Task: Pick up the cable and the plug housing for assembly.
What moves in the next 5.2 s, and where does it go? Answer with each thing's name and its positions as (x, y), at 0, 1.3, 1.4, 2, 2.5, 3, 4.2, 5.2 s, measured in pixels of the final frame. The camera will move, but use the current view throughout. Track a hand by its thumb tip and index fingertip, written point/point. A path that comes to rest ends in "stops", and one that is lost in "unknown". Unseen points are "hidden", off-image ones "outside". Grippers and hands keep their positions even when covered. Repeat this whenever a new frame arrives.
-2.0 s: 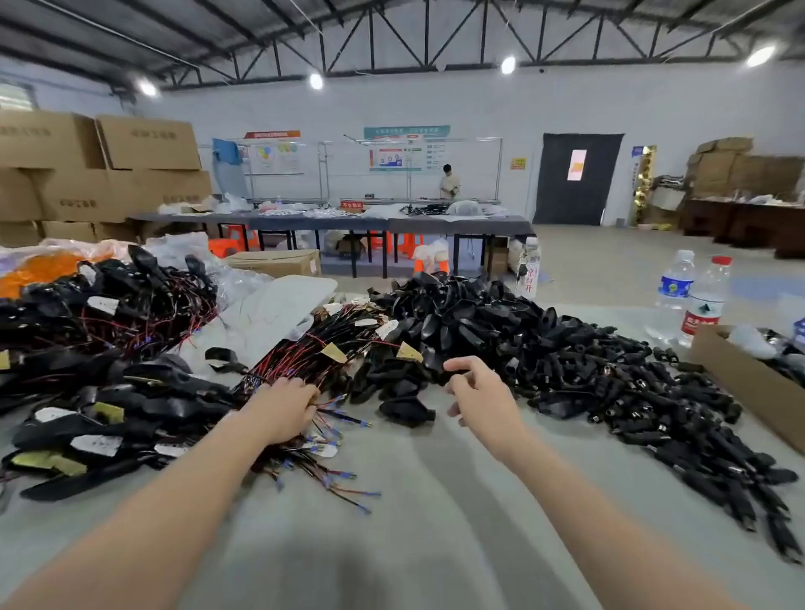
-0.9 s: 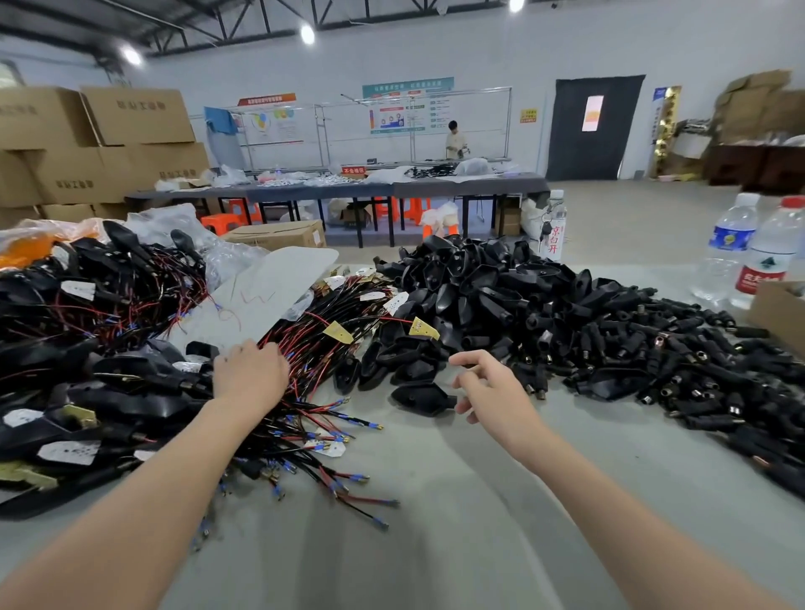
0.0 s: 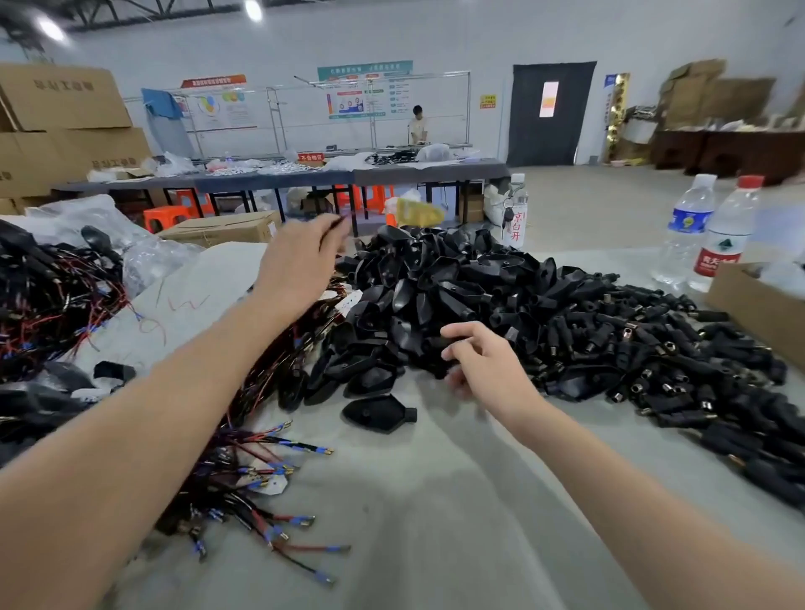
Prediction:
black and red cable with small circuit board: (342, 221) (428, 396) (428, 396) (312, 396) (348, 391) (409, 398) (449, 381) (484, 373)
black teardrop-shaped plug housing: (377, 413) (377, 413) (377, 413) (377, 413) (452, 421) (505, 408) (477, 392) (466, 394)
left hand: (345, 221)/(349, 233) (455, 391)/(465, 405) (467, 396)/(474, 408) (340, 367)/(360, 371) (364, 372)/(386, 379) (418, 382)/(434, 388) (473, 399)/(457, 386) (403, 381)/(423, 381)
right hand: (459, 348)/(439, 333) (483, 419)/(475, 443) (482, 420)/(479, 447) (441, 412)/(438, 385) (488, 421)/(481, 426) (535, 422)/(529, 411) (571, 399)/(562, 388) (586, 392)/(585, 379)

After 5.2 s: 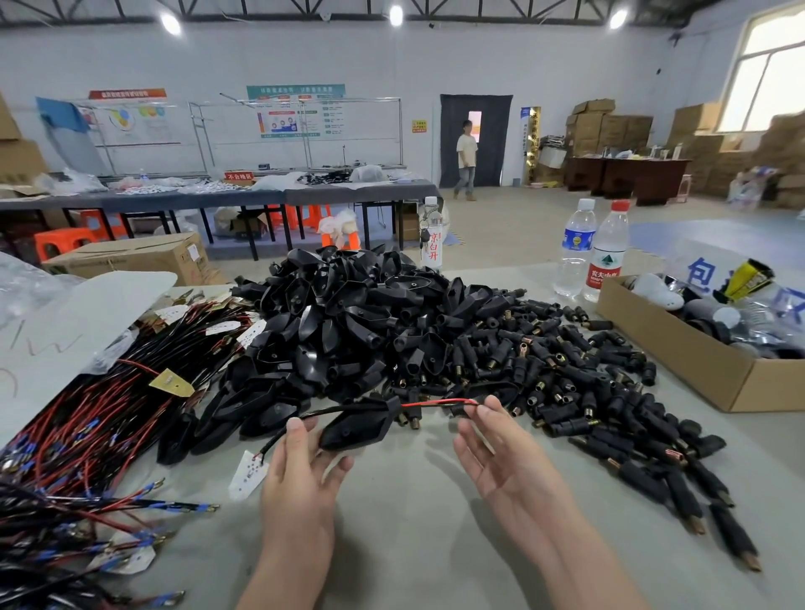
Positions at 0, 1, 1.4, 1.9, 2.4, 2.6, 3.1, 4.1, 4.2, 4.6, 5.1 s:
black and red cable with small circuit board: (365, 405) (444, 423) (472, 421) (484, 444) (485, 442) (489, 443) (481, 425) (382, 487) (380, 481) (357, 486) (374, 491)
black teardrop-shaped plug housing: (357, 426) (390, 441) (391, 438) (401, 451) (400, 455) (400, 457) (358, 449) (285, 467) (266, 467) (237, 451) (236, 465)
black cylindrical connector with brass tip: hidden hidden hidden hidden hidden hidden hidden hidden hidden (465, 348) (484, 389)
left hand: (293, 418)/(318, 415) (382, 445)/(389, 431) (379, 440)/(381, 426) (370, 440)/(377, 418) (371, 449)/(368, 407) (367, 450)/(369, 429) (324, 446)/(351, 420) (420, 448)/(431, 442) (401, 447)/(415, 441) (396, 438)/(403, 452) (411, 448)/(419, 458)
right hand: (473, 413)/(475, 398) (458, 423)/(462, 404) (501, 410)/(516, 374) (517, 402)/(506, 378) (538, 392)/(511, 379) (543, 391)/(522, 379) (542, 385)/(530, 372) (417, 431)/(406, 424) (424, 419)/(413, 417) (459, 352)/(474, 341) (475, 397)/(474, 383)

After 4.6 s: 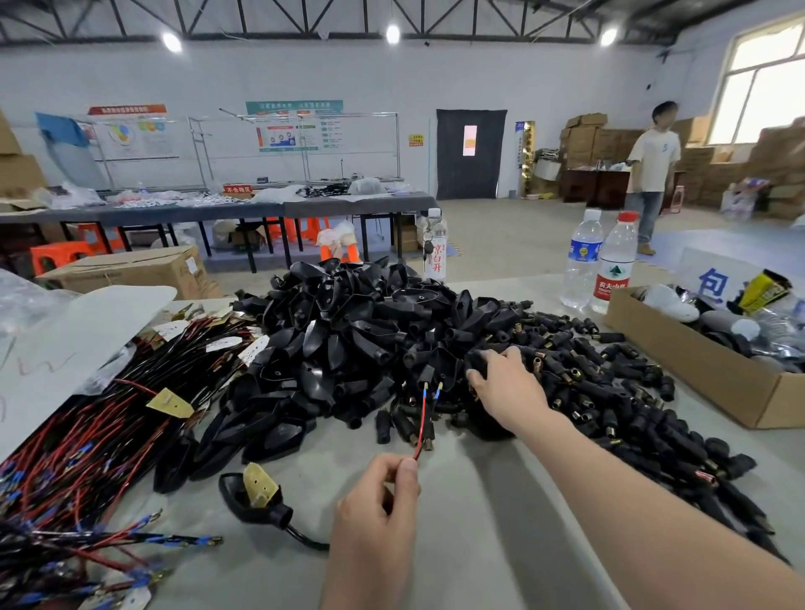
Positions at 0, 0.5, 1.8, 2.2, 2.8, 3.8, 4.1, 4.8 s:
black and red cable with small circuit board: (371, 518) (390, 524) (406, 532) (397, 533) (403, 545) (401, 550) (405, 553) (398, 541)
black teardrop-shaped plug housing: (252, 499) (251, 503) (265, 508) (264, 508) (270, 511) stops
black cylindrical connector with brass tip: (477, 363) (503, 409) (471, 481) (459, 502) (474, 482) stops
left hand: (412, 464)/(419, 480) (428, 476)/(437, 487) (450, 495)/(448, 497) (420, 465)/(437, 498) (433, 479)/(424, 516) (411, 488)/(420, 501) (416, 491)/(433, 505) (418, 475)/(410, 496)
right hand: (471, 368)/(485, 356) (494, 418)/(492, 403) (472, 497)/(449, 473) (463, 507)/(439, 486) (507, 511)/(457, 474) (508, 507)/(460, 472) stops

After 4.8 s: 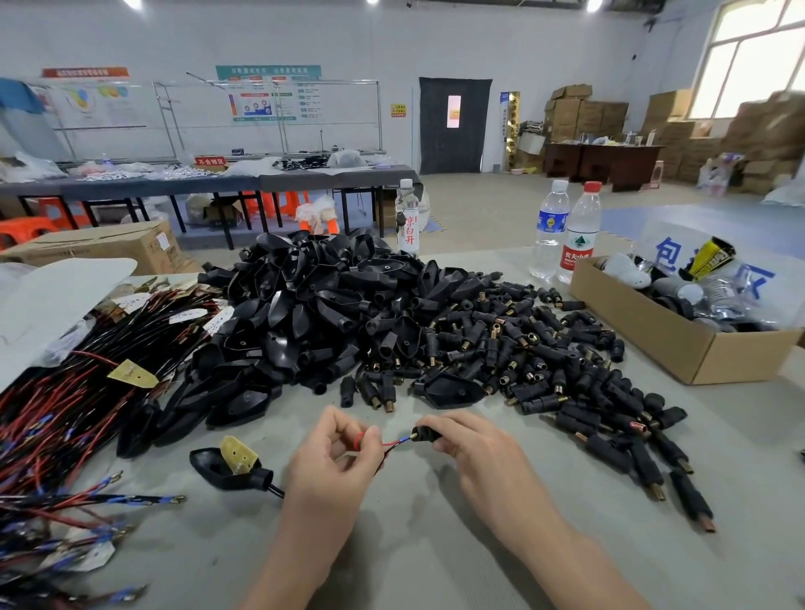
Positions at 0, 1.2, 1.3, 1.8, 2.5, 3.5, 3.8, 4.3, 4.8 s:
black and red cable with small circuit board: (350, 491) (342, 490) (343, 490) (345, 490) (354, 477) (375, 449) (374, 444) (385, 445) (382, 453)
black cylindrical connector with brass tip: (428, 434) (411, 444) (413, 446) (414, 444) (413, 421) (424, 423) (412, 416) (425, 423) (411, 434)
left hand: (372, 432)/(361, 450) (394, 437)/(390, 447) (399, 440)/(394, 454) (388, 442)/(383, 449) (399, 447)/(396, 418) (392, 453)/(388, 449) (391, 445)/(385, 438) (394, 447)/(396, 446) (407, 454)/(405, 435)
right hand: (460, 456)/(413, 428) (425, 466)/(398, 434) (424, 466)/(398, 435) (428, 457)/(401, 434) (443, 418)/(433, 389) (490, 391)/(493, 375) (453, 409)/(435, 397) (445, 406)/(437, 399) (440, 412)/(430, 426)

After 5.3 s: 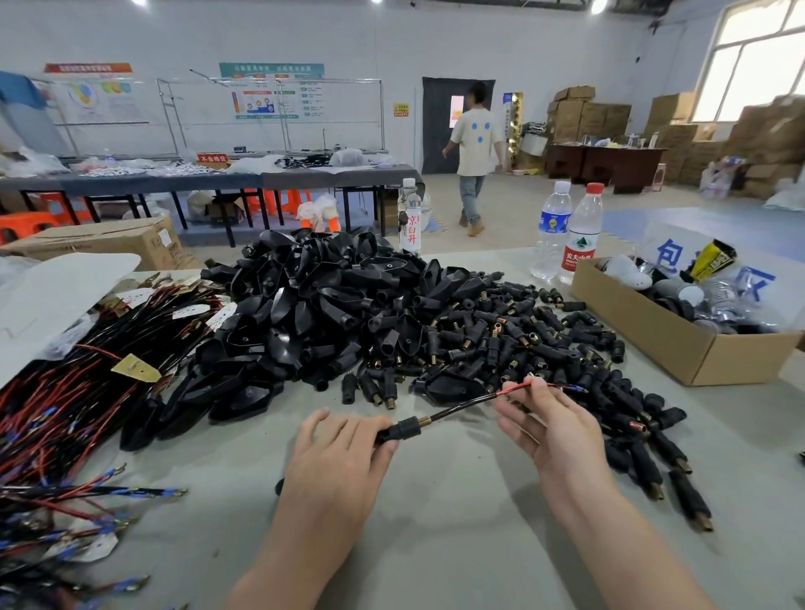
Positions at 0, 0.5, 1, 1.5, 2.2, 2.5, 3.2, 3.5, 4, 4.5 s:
black and red cable with small circuit board: (455, 407) (455, 410) (465, 419) (474, 410) (477, 411) (474, 419) (481, 412) (480, 409) (516, 420) (376, 452)
black teardrop-shaped plug housing: (296, 478) (348, 456) (368, 461) (371, 447) (374, 447) (376, 450) (373, 443) (367, 431) (385, 440) (206, 462)
black cylindrical connector with brass tip: (402, 430) (397, 431) (411, 438) (426, 429) (429, 427) (416, 437) (414, 428) (404, 423) (418, 427) (263, 467)
left hand: (387, 443)/(382, 431) (387, 446)/(387, 435) (396, 459)/(392, 438) (390, 460)/(390, 427) (397, 456)/(395, 422) (400, 460)/(399, 422) (398, 450)/(398, 421) (386, 442)/(386, 413) (411, 452)/(407, 417) (257, 448)/(290, 454)
right hand: (530, 379)/(513, 386) (485, 389)/(458, 399) (428, 429)/(422, 423) (446, 405)/(437, 411) (445, 402)/(435, 417) (431, 413)/(422, 421) (448, 409)/(446, 408) (441, 405)/(439, 407) (473, 415)/(467, 410) (304, 462)/(300, 456)

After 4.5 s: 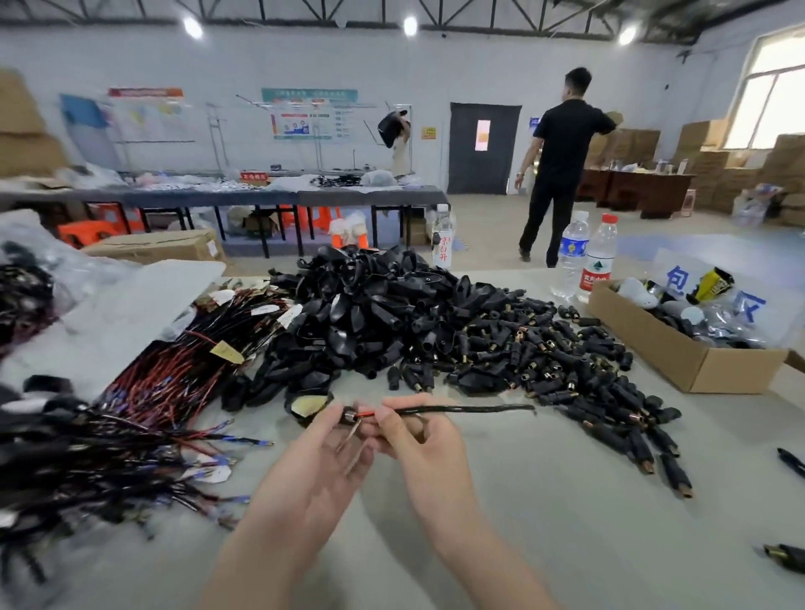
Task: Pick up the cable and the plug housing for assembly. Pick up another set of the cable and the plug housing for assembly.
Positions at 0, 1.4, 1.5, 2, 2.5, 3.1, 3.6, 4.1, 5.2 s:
black and red cable with small circuit board: (192, 333) (192, 333) (192, 342) (199, 303) (401, 271) (389, 438) (384, 459) (380, 475) (369, 485)
black teardrop-shaped plug housing: hidden hidden hidden (435, 339) (429, 346) (541, 415) (542, 426) (485, 428) (439, 439)
left hand: (343, 401)/(366, 408) (188, 349)/(202, 333) (190, 350)/(210, 333) (222, 291)/(226, 293) (326, 172)/(338, 170) (389, 454)/(392, 420) (443, 428)/(443, 432) (452, 439)/(450, 435) (433, 428)/(449, 419)
right hand: (380, 409)/(376, 406) (335, 387)/(319, 376) (349, 376)/(334, 366) (433, 336)/(437, 323) (437, 348)/(437, 345) (540, 382)/(533, 374) (534, 387)/(527, 393) (502, 394)/(477, 391) (448, 428)/(431, 420)

